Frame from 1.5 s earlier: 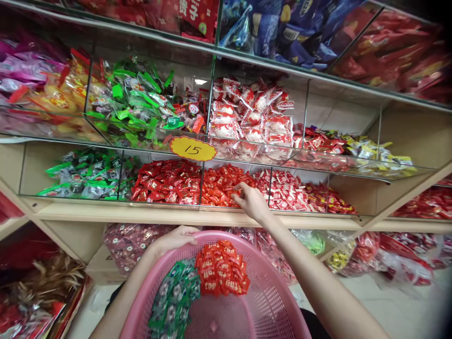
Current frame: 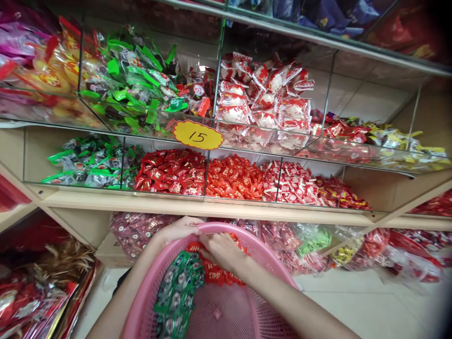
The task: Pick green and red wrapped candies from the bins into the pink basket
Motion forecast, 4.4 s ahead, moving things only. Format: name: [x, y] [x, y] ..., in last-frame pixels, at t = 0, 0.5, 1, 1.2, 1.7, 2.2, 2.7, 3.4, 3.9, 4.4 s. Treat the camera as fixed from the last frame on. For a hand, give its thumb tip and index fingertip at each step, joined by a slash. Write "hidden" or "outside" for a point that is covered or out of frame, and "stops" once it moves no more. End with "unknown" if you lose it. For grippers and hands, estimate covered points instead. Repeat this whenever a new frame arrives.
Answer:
red wrapped candy: [201, 246] [194, 245] [216, 234] [212, 236] hidden hidden hidden hidden hidden hidden
red wrapped candy: hidden hidden hidden hidden hidden [229, 187] [230, 213] [244, 259] [247, 276] [248, 279]
right hand: [203, 249]/[202, 242] [198, 250]/[198, 240] [223, 240]/[222, 231] [218, 243]/[217, 232] [217, 228]/[221, 224] [228, 189]/[229, 188] [241, 222]/[240, 225] [253, 263]/[249, 266] [260, 274]/[258, 282] [261, 285]/[259, 294]

